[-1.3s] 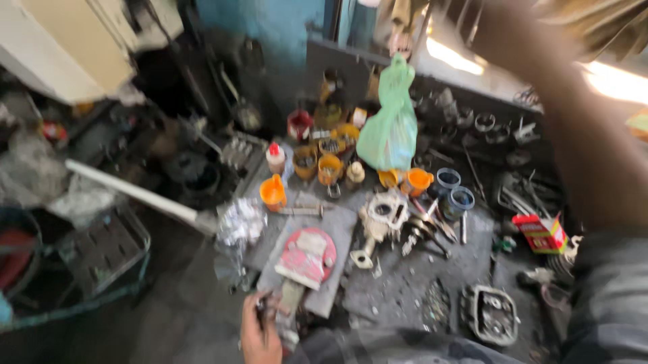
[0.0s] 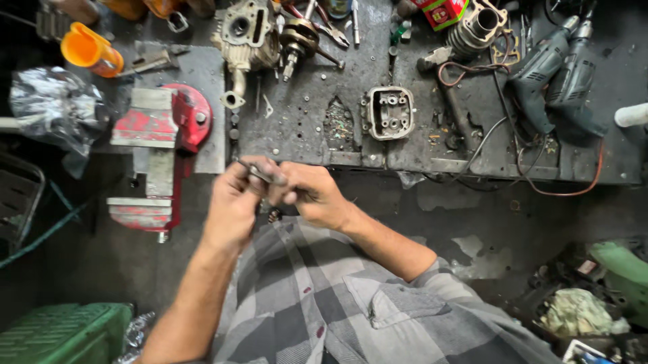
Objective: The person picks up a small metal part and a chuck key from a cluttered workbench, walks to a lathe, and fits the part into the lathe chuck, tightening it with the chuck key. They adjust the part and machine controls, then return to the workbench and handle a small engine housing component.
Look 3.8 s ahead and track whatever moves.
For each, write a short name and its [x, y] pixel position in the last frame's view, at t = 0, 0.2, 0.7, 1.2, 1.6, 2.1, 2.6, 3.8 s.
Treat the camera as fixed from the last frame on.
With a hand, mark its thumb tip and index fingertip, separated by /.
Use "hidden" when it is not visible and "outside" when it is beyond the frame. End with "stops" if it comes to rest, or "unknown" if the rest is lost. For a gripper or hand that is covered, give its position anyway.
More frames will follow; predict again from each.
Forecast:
small cylindrical metal part: [259, 174] [245, 196] [311, 268] [352, 216] [365, 200] hidden hidden hidden
thin dark metal tool: [302, 190] [311, 202] [339, 239] [384, 132] [417, 47] [412, 49] stops
left hand: [253, 168]/[255, 166] [238, 188]/[241, 185] [306, 280]/[326, 240] [315, 295]/[347, 271] [373, 202]/[363, 198] [363, 163]/[373, 177] [402, 72]/[388, 68] [427, 85]/[425, 69]
right hand: [279, 191]/[279, 195] [268, 213]/[267, 216] [311, 221]/[342, 220] [382, 133]/[380, 126] [415, 54]/[417, 48] [399, 86]/[397, 75] [411, 147]/[420, 126] [414, 110]/[409, 109]

